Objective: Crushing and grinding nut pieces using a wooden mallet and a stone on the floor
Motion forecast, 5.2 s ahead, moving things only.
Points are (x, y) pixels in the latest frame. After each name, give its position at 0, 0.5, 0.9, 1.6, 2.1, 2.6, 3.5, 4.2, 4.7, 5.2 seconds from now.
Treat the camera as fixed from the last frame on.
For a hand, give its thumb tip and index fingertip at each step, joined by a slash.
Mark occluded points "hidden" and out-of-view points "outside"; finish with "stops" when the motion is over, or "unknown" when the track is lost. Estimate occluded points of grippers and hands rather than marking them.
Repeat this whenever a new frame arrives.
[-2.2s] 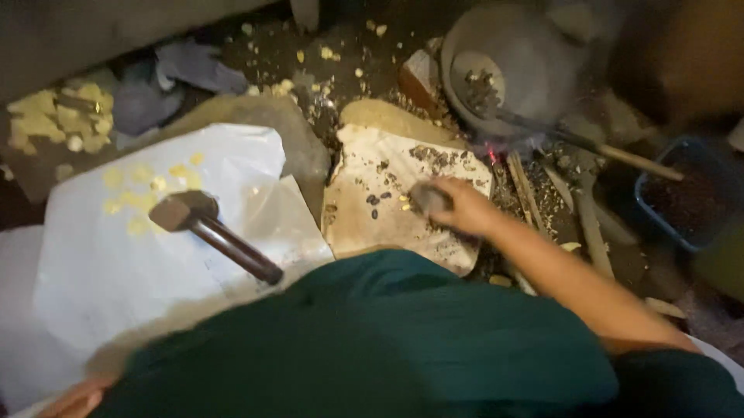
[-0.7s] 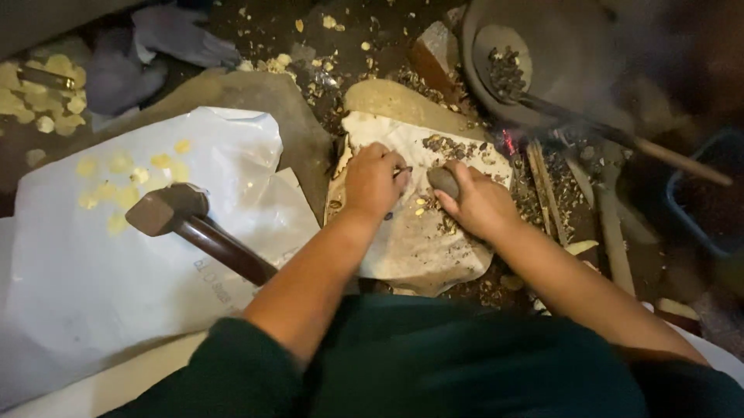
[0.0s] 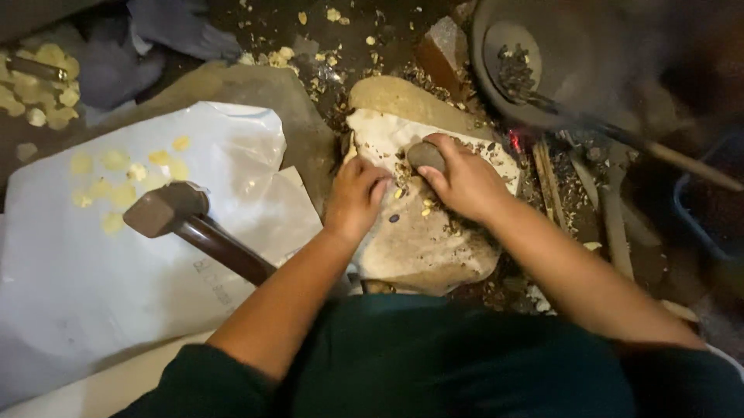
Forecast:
round grey stone: (425, 157) (417, 169) (397, 150) (467, 146) (461, 152) (476, 152) (459, 150) (461, 159) stops
left hand: (387, 183)/(388, 179) (392, 216)/(386, 200) (389, 228)/(392, 221) (416, 176)/(419, 170) (409, 157)/(412, 156) (392, 164)/(406, 155) (402, 176)/(410, 170) (388, 161)/(398, 147) (385, 176)/(392, 177) (392, 205)/(393, 202)
right hand: (424, 169)/(427, 140) (419, 185)/(418, 156) (396, 171)/(396, 145) (455, 158)/(471, 140) (459, 170)/(468, 140) (467, 163)/(479, 137) (460, 175)/(465, 139) (428, 213)/(432, 208) (420, 184)/(416, 170) (427, 191)/(430, 182)

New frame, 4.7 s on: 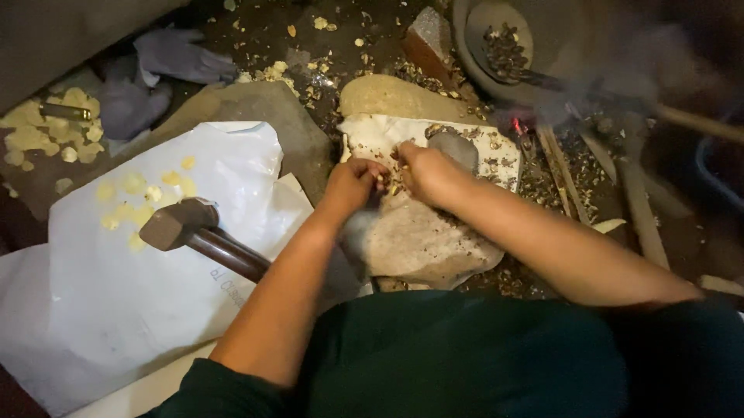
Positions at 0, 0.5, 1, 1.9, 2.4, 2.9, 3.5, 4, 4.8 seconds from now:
mallet with dark brown handle: (203, 239) (203, 239) (203, 239) (203, 239) (203, 239) (203, 239) (203, 239) (203, 239) (167, 110)
handful of yellow nut kernels: hidden hidden (398, 182) (401, 194) (403, 200) (406, 202) (377, 191) hidden hidden
left hand: (377, 173)/(385, 172) (387, 199)/(389, 197) (370, 182)/(374, 184) (390, 198)/(399, 190) (392, 180)/(406, 170) (408, 184)/(415, 180) (370, 167)/(386, 170) (150, 112)/(163, 101) (181, 155)/(182, 148)
right hand: (411, 175)/(407, 163) (417, 182)/(419, 172) (407, 178)/(408, 169) (420, 200)/(416, 192) (427, 200)/(413, 188) (426, 190)/(422, 178) (407, 210)/(403, 200) (264, 199)/(264, 189) (164, 132)/(191, 113)

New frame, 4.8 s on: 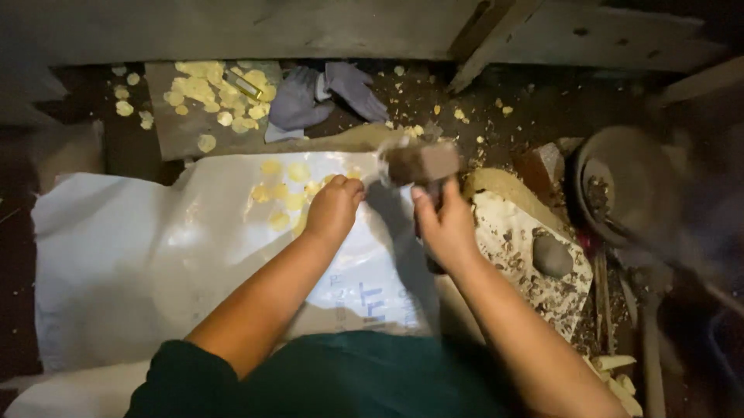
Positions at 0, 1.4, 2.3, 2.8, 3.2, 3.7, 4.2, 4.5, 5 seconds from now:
mallet with dark brown handle: (425, 180) (372, 220) (357, 231) (361, 231) (358, 235) (366, 241) (365, 240) (346, 230) (358, 218)
left hand: (359, 193)/(361, 188) (311, 225)/(312, 216) (301, 228)/(297, 202) (301, 231)/(294, 223) (297, 234)/(295, 231) (312, 242)/(311, 233) (291, 244)/(288, 238) (290, 245)/(289, 243) (308, 256)/(297, 226)
right hand: (408, 194)/(425, 184) (367, 234)/(387, 225) (355, 250)/(375, 236) (363, 248)/(382, 246) (357, 248)/(376, 238) (357, 260)/(366, 243) (356, 257)/(378, 252) (345, 253)/(368, 239) (347, 246)/(370, 241)

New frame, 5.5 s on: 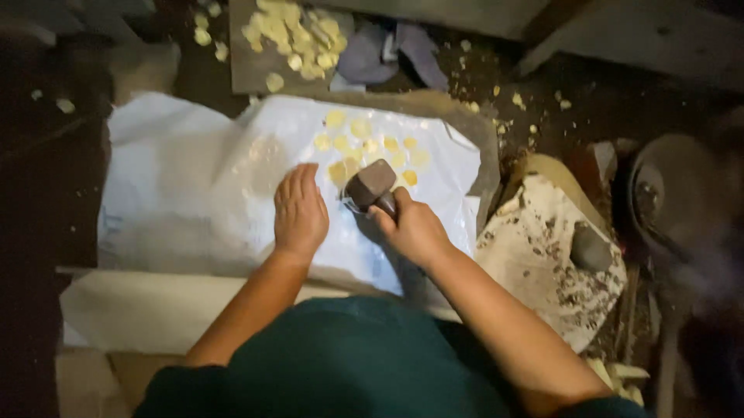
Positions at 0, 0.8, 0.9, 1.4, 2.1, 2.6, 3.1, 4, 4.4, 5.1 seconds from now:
round grey stone: (591, 248) (591, 248) (591, 248) (591, 248) (591, 248) (591, 248) (599, 273) (592, 361) (611, 360) (611, 360)
mallet with dark brown handle: (377, 194) (369, 211) (367, 203) (399, 216) (441, 238) stops
long-handled perforated ladle: (688, 261) (688, 261) (688, 261) (688, 261) (727, 329) outside outside outside (734, 298) (726, 288)
left hand: (315, 181)/(315, 158) (312, 184)/(308, 161) (313, 184)/(306, 160) (305, 181)/(293, 153) (554, 324)/(579, 323) (568, 232)/(582, 207) (600, 307)/(644, 287) (587, 380)/(609, 358) (598, 282)/(618, 269) (595, 260)/(606, 233)
right hand: (374, 209)/(394, 199) (367, 228)/(385, 217) (368, 224)/(387, 214) (408, 254)/(419, 238) outside (742, 347)/(706, 339) (722, 364)/(731, 353) outside (710, 352)/(717, 338) (624, 309)/(652, 290)

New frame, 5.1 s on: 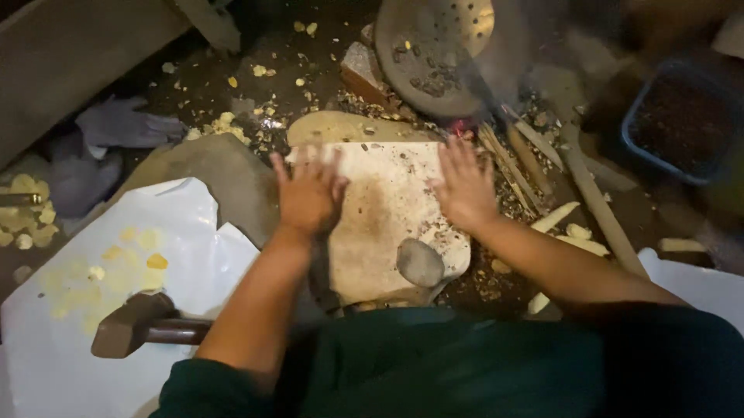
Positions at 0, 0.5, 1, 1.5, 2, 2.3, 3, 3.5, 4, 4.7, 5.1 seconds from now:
long-handled perforated ladle: (482, 93) (495, 94) (487, 100) (531, 89) (482, 109) (484, 99) (500, 105) (520, 118) (495, 111) (499, 106) (501, 102)
left hand: (347, 186)/(339, 155) (394, 226)/(386, 188) (393, 231)/(383, 193) (393, 230)/(380, 193) stops
right hand: (436, 185)/(442, 147) (517, 146)/(520, 135) (520, 133)/(520, 143) (556, 145)/(563, 119) (527, 133)/(518, 126) (526, 129)/(518, 121) (539, 131)/(533, 117) (551, 145)/(546, 137) (532, 136)/(523, 127) (541, 136)/(530, 122) (542, 130)/(529, 115)

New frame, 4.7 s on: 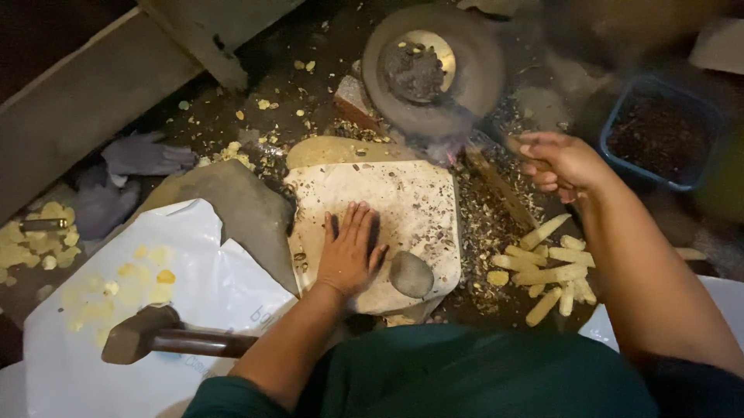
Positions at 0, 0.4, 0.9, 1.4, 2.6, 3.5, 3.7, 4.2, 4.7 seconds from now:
round grey stone: (410, 274) (410, 274) (410, 274) (410, 274) (410, 274) (410, 274) (410, 274) (410, 274) (396, 285)
left hand: (386, 248)/(374, 212) (386, 249)/(373, 212) (385, 248)/(372, 212) (384, 249)/(370, 213) (385, 248)/(370, 212) (386, 249)/(382, 218) (384, 245)/(373, 212) (364, 218)/(351, 188) (370, 226)/(370, 223)
right hand: (529, 151)/(519, 137) (529, 145)/(516, 131) (528, 147)/(517, 136) (534, 147)/(520, 139) (537, 148)/(520, 143) (448, 105)/(457, 97) (411, 86)/(432, 72) (413, 91)/(418, 87) (390, 304)/(380, 264)

